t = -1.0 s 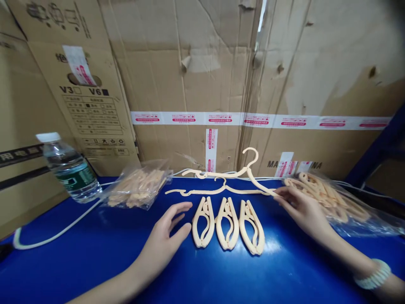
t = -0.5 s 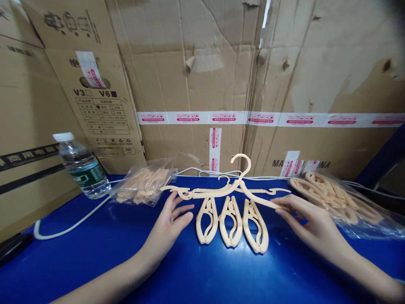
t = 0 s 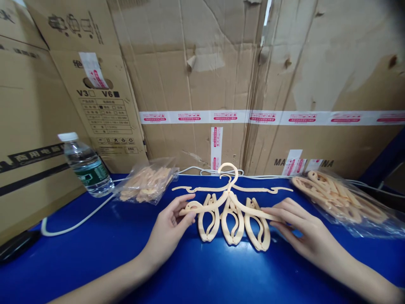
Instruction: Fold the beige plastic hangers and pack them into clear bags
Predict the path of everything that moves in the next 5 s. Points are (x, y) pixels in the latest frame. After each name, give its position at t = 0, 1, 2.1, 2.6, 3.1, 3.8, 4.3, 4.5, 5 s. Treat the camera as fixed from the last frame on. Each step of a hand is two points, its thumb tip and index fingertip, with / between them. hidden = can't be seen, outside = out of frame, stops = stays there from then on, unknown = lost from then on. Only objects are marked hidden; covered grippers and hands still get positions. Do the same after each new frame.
beige folding hanger: (208, 220) (208, 220) (208, 220) (208, 220) (208, 220) (208, 220) (208, 220) (211, 210) (205, 210)
beige folding hanger: (232, 221) (232, 221) (232, 221) (232, 221) (232, 221) (232, 221) (232, 221) (232, 221) (224, 215)
beige folding hanger: (257, 225) (257, 225) (257, 225) (257, 225) (257, 225) (257, 225) (257, 225) (257, 225) (246, 216)
beige folding hanger: (228, 194) (231, 200) (234, 241) (239, 240) (244, 246) (280, 220) (279, 223) (278, 222) (268, 217)
left hand: (197, 211)/(196, 196) (195, 207)/(190, 198) (217, 242)/(215, 230) (227, 264)/(231, 225) (227, 297)/(231, 237) (224, 288)/(231, 248) (209, 266)/(227, 246) (222, 290)/(232, 243) (227, 297)/(230, 243)
right hand: (275, 220)/(260, 211) (279, 213)/(274, 203) (257, 262)/(243, 237) (261, 266)/(245, 243) (268, 267)/(248, 238) (282, 237)/(272, 216) (287, 239)/(275, 207) (296, 286)/(270, 218) outside/(248, 233)

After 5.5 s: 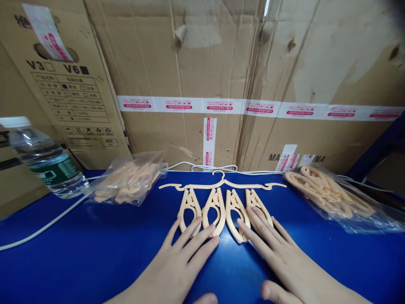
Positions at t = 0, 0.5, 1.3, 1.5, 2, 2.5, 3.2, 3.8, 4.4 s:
beige folding hanger: (223, 182) (223, 182) (223, 182) (223, 182) (223, 182) (223, 183) (250, 171) (227, 204) (224, 198)
left hand: (216, 297)/(223, 241) (199, 278)/(209, 230) (197, 276)/(211, 232) (196, 264)/(209, 229) (189, 243)/(202, 233) (185, 244)/(200, 237) (177, 212)/(173, 190) (189, 226)/(196, 213) (192, 229)/(195, 216)
right hand: (256, 293)/(241, 224) (267, 250)/(246, 224) (265, 253)/(246, 231) (267, 248)/(248, 228) (277, 195)/(270, 193) (254, 185)/(255, 190) (296, 203)/(290, 198) (287, 231)/(265, 220) (289, 225)/(274, 203)

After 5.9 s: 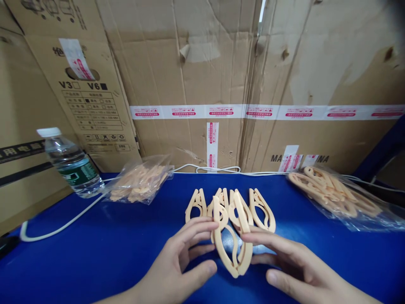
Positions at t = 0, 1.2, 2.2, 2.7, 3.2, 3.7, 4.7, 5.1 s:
beige folding hanger: (196, 209) (196, 211) (196, 186) stops
beige folding hanger: (219, 207) (219, 212) (214, 187) stops
beige folding hanger: (240, 209) (240, 209) (231, 188) stops
beige folding hanger: (262, 211) (263, 213) (248, 186) stops
beige folding hanger: (232, 235) (287, 211) (267, 187) (266, 186) (267, 191) stops
clear plastic bag: (140, 177) (140, 177) (140, 177) (136, 178) (253, 242) (261, 261) (231, 233) (232, 223)
left hand: (216, 266)/(220, 228) (219, 270)/(229, 222) (207, 212)/(217, 196) (163, 174)/(166, 171) (219, 284)/(230, 299) (236, 302)/outside (221, 250)/(225, 237) (215, 240)/(226, 243)
right hand: (266, 273)/(244, 241) (271, 250)/(255, 209) (250, 213)/(240, 199) (260, 219)/(249, 216) (276, 200)/(263, 193) (251, 278)/(227, 230) (248, 242)/(239, 228) (248, 250)/(245, 248)

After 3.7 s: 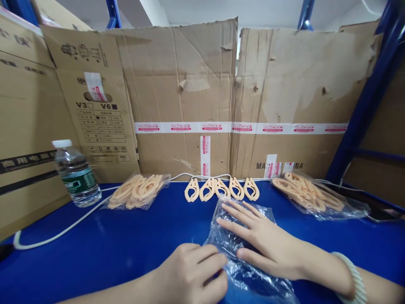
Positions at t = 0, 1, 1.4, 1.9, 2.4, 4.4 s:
beige folding hanger: (251, 189) (251, 189) (251, 189) (251, 189) (251, 189) (244, 266)
clear plastic bag: (250, 253) (223, 232) (224, 222) (226, 219) (225, 221) (233, 234)
left hand: (224, 270)/(221, 279) (213, 236)/(216, 224) (208, 230)/(217, 231) (200, 223)/(210, 230) (202, 225)/(214, 227) (205, 264)/(227, 267)
right hand: (238, 256)/(218, 220) (235, 229)/(228, 220) (234, 232)/(233, 235) (249, 219)/(247, 229) (253, 224)/(249, 229) (261, 288)/(245, 291)

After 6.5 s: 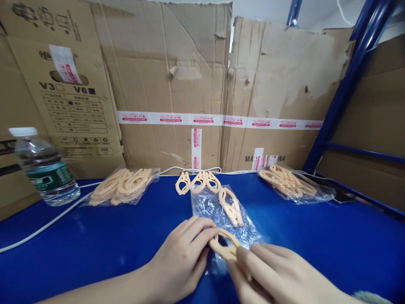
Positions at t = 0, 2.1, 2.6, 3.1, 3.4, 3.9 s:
beige folding hanger: (199, 182) (199, 182) (199, 182) (199, 182) (199, 184) (213, 176)
beige folding hanger: (213, 182) (249, 180) (238, 222) (229, 204) stops
beige folding hanger: (229, 247) (205, 209) stops
clear plastic bag: (225, 224) (229, 234) (224, 233) (230, 234) stops
left hand: (205, 246)/(224, 234) (205, 254)/(220, 246) (203, 246)/(222, 226) (206, 254)/(224, 244) (205, 253)/(223, 243) (204, 252)/(222, 240)
right hand: (244, 267)/(227, 265) (263, 176)/(256, 174) (243, 256)/(241, 260) (225, 201)/(225, 204) (210, 179)/(194, 177) (227, 175)/(221, 178)

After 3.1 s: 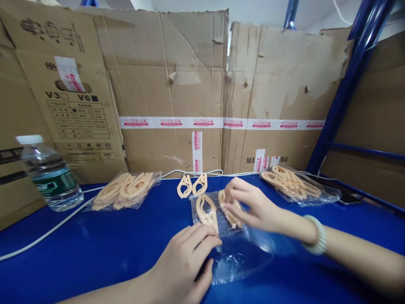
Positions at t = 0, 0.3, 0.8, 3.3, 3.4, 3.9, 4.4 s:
beige folding hanger: (184, 187) (184, 187) (184, 187) (237, 237) (228, 220) (228, 207) (228, 215)
beige folding hanger: (200, 185) (199, 187) (214, 179) (202, 210) (202, 210) (202, 210) (203, 220)
clear plastic bag: (232, 238) (231, 238) (231, 235) (221, 232) (220, 233) (228, 233) (222, 221)
left hand: (207, 259)/(225, 248) (206, 258)/(225, 247) (205, 257)/(223, 244) (202, 250)/(219, 225) (202, 251)/(219, 225) (185, 247)/(207, 247) (191, 236)/(189, 245)
right hand: (226, 204)/(226, 208) (211, 181)/(195, 180) (228, 177)/(222, 180) (254, 263)/(245, 270) (233, 247)/(228, 245) (269, 221)/(248, 220) (255, 220)/(265, 232)

